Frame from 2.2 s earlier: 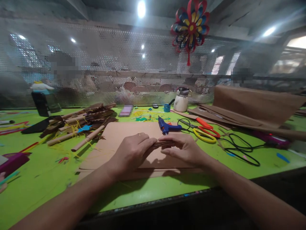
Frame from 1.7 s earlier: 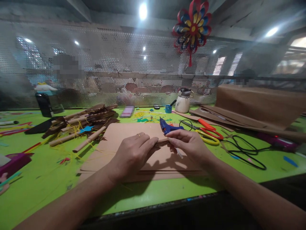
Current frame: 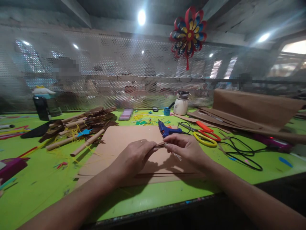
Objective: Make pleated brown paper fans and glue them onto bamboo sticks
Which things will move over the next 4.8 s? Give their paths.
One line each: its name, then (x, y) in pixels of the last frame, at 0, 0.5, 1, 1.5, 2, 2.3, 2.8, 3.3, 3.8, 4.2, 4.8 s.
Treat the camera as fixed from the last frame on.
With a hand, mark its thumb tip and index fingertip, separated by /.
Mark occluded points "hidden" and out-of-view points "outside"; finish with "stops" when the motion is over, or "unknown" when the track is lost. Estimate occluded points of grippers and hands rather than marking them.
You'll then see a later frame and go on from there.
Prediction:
pleated brown paper: (160, 146) (159, 151) (157, 148) (158, 143) (151, 137) (152, 145) (152, 144) (152, 148) (151, 146) (151, 146) (157, 144)
left hand: (156, 152)/(158, 150) (156, 167)/(157, 161) (154, 154)/(150, 158) (151, 144)/(153, 152) (152, 141)/(154, 148) (155, 146)/(157, 152) (154, 141)/(153, 148) (156, 145)/(159, 151) (153, 139)/(161, 147) (151, 137)/(157, 144) (152, 136)/(150, 143)
right hand: (167, 147)/(163, 143) (164, 153)/(160, 155) (166, 150)/(171, 156) (169, 143)/(172, 152) (154, 151)/(152, 162) (157, 146)/(161, 153) (157, 148)/(160, 152) (157, 153)/(159, 155) (158, 153)/(159, 155) (156, 158)/(158, 158) (161, 134)/(161, 138)

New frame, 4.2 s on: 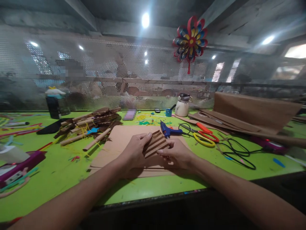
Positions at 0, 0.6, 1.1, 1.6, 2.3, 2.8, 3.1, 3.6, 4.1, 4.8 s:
pleated brown paper: (154, 143) (159, 141) (160, 134) (142, 128) (143, 130) (135, 114) (125, 109) (131, 114) (130, 114) (137, 121)
scissors with yellow and red handles: (206, 139) (206, 139) (206, 139) (206, 139) (204, 138) (193, 134) (131, 157) (134, 158) (138, 158) (139, 156)
left hand: (155, 135)/(160, 141) (155, 134)/(153, 141) (155, 129)/(154, 135) (137, 122)/(138, 128) (136, 124)/(139, 129) (125, 110)/(129, 119) (112, 105)/(117, 115) (119, 109)/(124, 115) (118, 110)/(123, 118) (128, 114)/(130, 124)
right hand: (159, 153)/(160, 154) (163, 133)/(164, 137) (161, 140)/(162, 144) (177, 122)/(179, 128) (201, 138)/(196, 130) (186, 137)/(186, 124) (133, 150)/(140, 143) (134, 151)/(139, 144) (136, 152)/(140, 146) (138, 147)/(141, 147)

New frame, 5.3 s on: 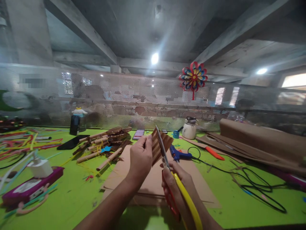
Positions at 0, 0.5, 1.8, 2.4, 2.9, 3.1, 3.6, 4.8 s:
pleated brown paper: (157, 145) (157, 148) (168, 164) (169, 166) (172, 166) stops
scissors with yellow and red handles: (172, 174) (175, 178) (217, 157) (223, 159) stops
left hand: (152, 138)/(153, 146) (155, 140)/(154, 149) (173, 164)/(173, 167) (173, 162)/(175, 164) (173, 161)/(174, 169) (174, 161)/(175, 164) (174, 162)/(173, 165) (174, 160)/(170, 164)
right hand: (163, 171)/(161, 171) (164, 174)/(163, 170) (210, 152)/(212, 150) (174, 162)/(172, 160) (178, 163)/(173, 159) (179, 162)/(174, 159) (179, 164)/(175, 163) (177, 163)/(175, 162)

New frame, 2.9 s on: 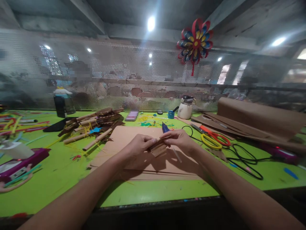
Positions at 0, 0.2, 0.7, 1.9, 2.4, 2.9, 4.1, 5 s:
pleated brown paper: (158, 146) (160, 145) (157, 145) (159, 144) (156, 142) (157, 141) (162, 145) (158, 139)
left hand: (159, 142)/(159, 149) (160, 142)/(161, 144) (159, 143)/(160, 145) (160, 141)/(156, 144) (157, 138)/(153, 142) (157, 138)/(155, 140) (162, 142)/(160, 146) (158, 138)/(162, 139)

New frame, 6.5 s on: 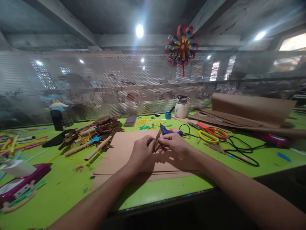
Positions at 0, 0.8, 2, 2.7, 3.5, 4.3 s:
pleated brown paper: (157, 141) (158, 140) (161, 140) (162, 139) (158, 134) (161, 138)
left hand: (156, 141)/(158, 142) (157, 145)/(163, 140) (160, 142)/(162, 147) (163, 144)/(160, 149) (157, 142)/(156, 145) (159, 140)/(162, 147)
right hand: (159, 141)/(157, 146) (158, 143)/(160, 145) (158, 142)/(163, 144) (160, 141)/(163, 143) (172, 122)/(170, 130) (164, 138)/(165, 140)

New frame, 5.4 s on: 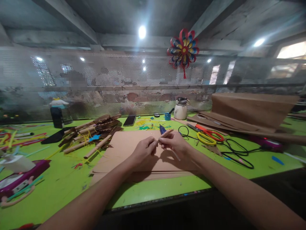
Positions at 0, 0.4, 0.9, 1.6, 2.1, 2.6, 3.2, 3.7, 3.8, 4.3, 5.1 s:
pleated brown paper: (161, 137) (161, 137) (160, 139) (156, 144) (155, 148) (155, 143) (160, 135) (160, 134) (160, 135) stops
right hand: (160, 140)/(161, 141) (159, 140)/(159, 142) (158, 140)/(159, 143) (158, 145)/(156, 147) (158, 146)/(152, 145) (157, 144)/(153, 142) (160, 141)/(156, 140) (161, 140)/(158, 141) (161, 139)/(158, 141) (158, 143)/(158, 144) (158, 143)/(159, 147)

